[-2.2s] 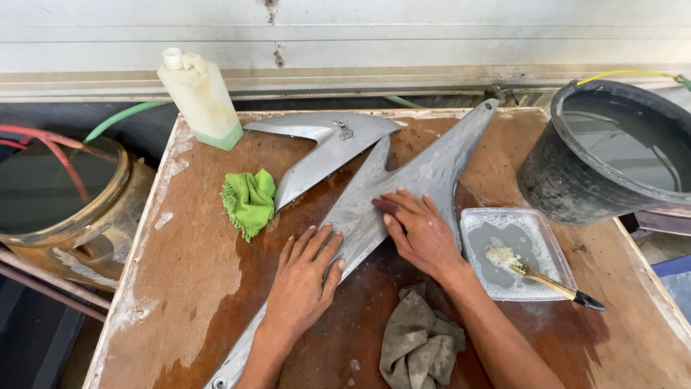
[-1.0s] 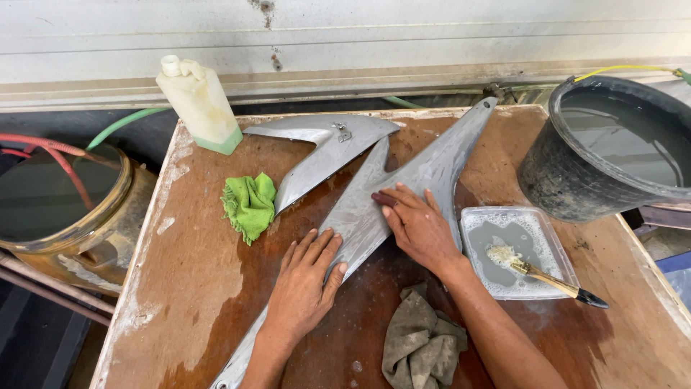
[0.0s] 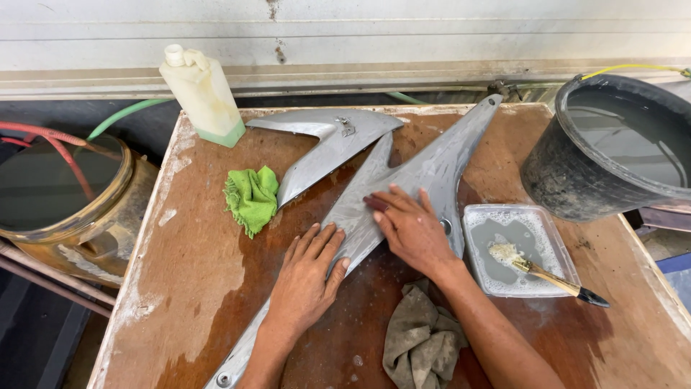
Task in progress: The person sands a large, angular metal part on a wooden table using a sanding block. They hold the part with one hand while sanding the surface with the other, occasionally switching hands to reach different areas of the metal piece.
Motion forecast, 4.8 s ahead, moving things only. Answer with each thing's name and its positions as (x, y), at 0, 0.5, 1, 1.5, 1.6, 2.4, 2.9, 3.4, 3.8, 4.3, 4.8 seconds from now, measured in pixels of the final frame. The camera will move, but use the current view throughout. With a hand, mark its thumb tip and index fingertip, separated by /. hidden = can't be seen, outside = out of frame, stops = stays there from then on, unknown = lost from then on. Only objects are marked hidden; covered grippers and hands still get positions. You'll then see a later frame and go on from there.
small dark red sanding block: (377, 203) (371, 209) (372, 207) (379, 200) (365, 215) (373, 207) (387, 199) (393, 193) (378, 204) (391, 189) (366, 212)
right hand: (377, 216)/(372, 203) (370, 220)/(364, 208) (373, 219)/(365, 211) (377, 213)/(370, 201) (369, 227)/(357, 215) (371, 217)/(364, 210) (390, 210)/(380, 199) (393, 204)/(386, 197) (379, 215)/(370, 207) (391, 202)/(385, 190) (368, 224)/(360, 215)

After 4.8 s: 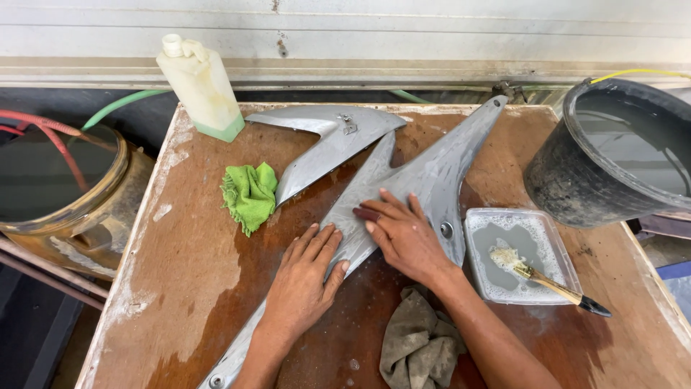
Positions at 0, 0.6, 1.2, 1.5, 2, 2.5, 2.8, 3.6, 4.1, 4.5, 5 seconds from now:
small dark red sanding block: (367, 214) (370, 214) (371, 214) (370, 214) (355, 231) (366, 217) (358, 226) (368, 204) (366, 204) (382, 194) (383, 194)
left hand: (347, 263)/(337, 234) (346, 263)/(336, 234) (344, 262)/(337, 234) (344, 262)/(337, 234) (329, 255)/(318, 231) (332, 256)/(318, 232) (333, 255)/(318, 231) (331, 255)/(318, 232) (344, 260)/(331, 236) (349, 269)/(335, 236) (348, 268)/(334, 237)
right hand: (369, 226)/(360, 216) (370, 226)/(363, 214) (373, 227)/(366, 214) (371, 226)/(366, 213) (355, 243)/(347, 230) (366, 229)/(358, 217) (358, 239)/(354, 230) (371, 216)/(364, 206) (366, 216)/(360, 204) (382, 208)/(379, 202) (384, 205)/(376, 195)

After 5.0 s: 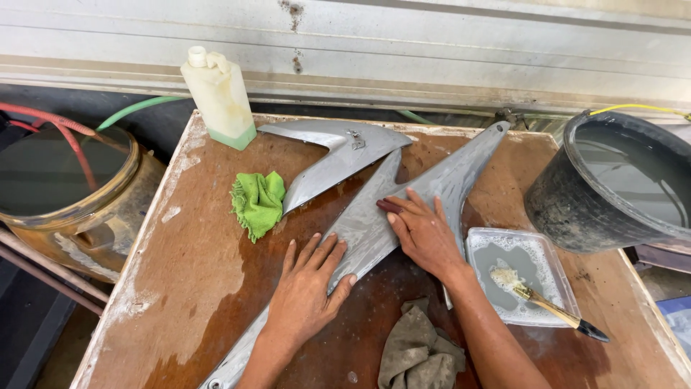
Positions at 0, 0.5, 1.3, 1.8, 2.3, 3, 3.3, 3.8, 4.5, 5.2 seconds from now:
small dark red sanding block: (390, 206) (394, 202) (402, 203) (383, 221) (382, 230) (391, 226) (393, 229) (381, 243) (388, 239) (374, 249)
right hand: (391, 217)/(382, 207) (393, 213)/(386, 202) (401, 213)/(396, 203) (383, 230)/(372, 228) (380, 244)/(376, 229) (388, 240)/(387, 218) (390, 245)/(390, 225) (380, 261)/(377, 234) (390, 253)/(388, 228) (373, 272)/(371, 239)

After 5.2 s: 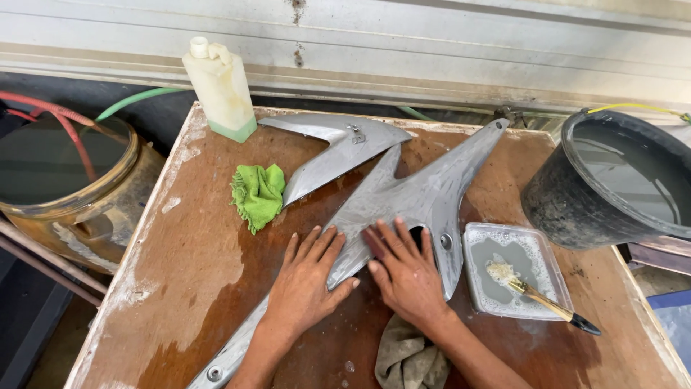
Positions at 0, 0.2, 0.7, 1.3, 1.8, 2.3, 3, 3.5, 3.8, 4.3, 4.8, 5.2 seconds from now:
small dark red sanding block: (374, 243) (373, 244) (380, 240) (383, 234) (387, 228) (390, 223) (410, 213) (405, 215) (402, 217) (404, 217) (397, 226) (406, 223)
right hand: (372, 265)/(371, 233) (368, 268)/(368, 233) (376, 261)/(377, 229) (376, 258)/(381, 222) (379, 251)/(384, 214) (381, 244)/(387, 211) (397, 233)/(407, 203) (396, 235)/(403, 206) (394, 238)/(399, 207) (394, 239)/(399, 208) (386, 254)/(393, 217) (393, 246)/(406, 212)

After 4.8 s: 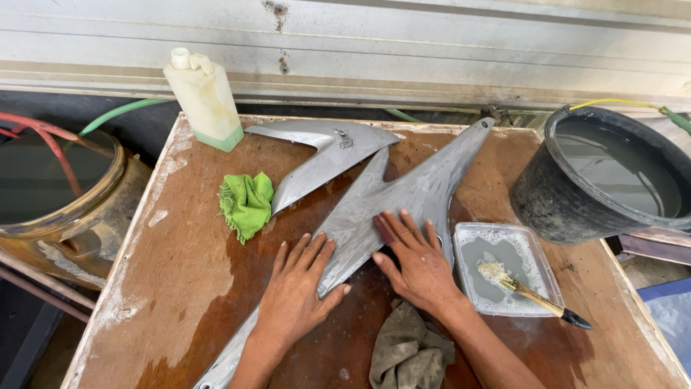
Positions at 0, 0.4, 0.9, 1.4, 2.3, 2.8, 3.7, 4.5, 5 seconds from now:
small dark red sanding block: (385, 229) (395, 225) (394, 226) (373, 243) (363, 253) (355, 259) (367, 245) (383, 223) (384, 224)
right hand: (375, 257)/(382, 220) (383, 249)/(394, 214) (381, 253)/(393, 215) (364, 273)/(369, 232) (355, 283)/(360, 240) (352, 288)/(348, 249) (362, 271)/(362, 233) (376, 247)/(381, 218) (375, 250)/(380, 211)

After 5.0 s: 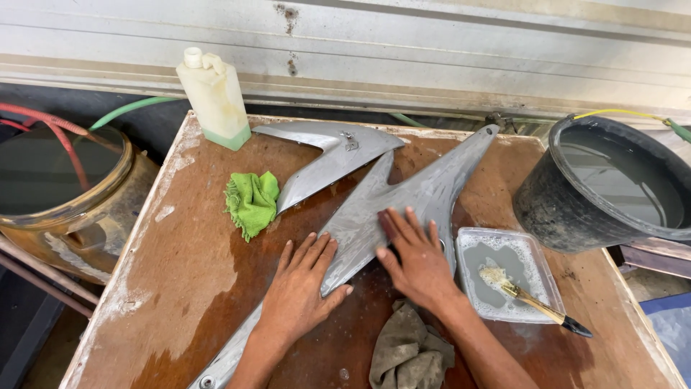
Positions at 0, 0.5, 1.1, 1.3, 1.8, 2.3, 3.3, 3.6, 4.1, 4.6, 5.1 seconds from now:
small dark red sanding block: (389, 226) (387, 229) (397, 227) (400, 225) (379, 243) (383, 239) (362, 258) (375, 244) (376, 244) (369, 250) (363, 257)
right hand: (379, 251)/(385, 214) (377, 255)/(385, 219) (386, 252)/(397, 218) (388, 249)/(400, 218) (369, 273)/(377, 232) (374, 265)/(380, 229) (354, 290)/(356, 245) (368, 271)/(373, 235) (368, 270)/(373, 232) (360, 276)/(367, 237) (354, 285)/(358, 243)

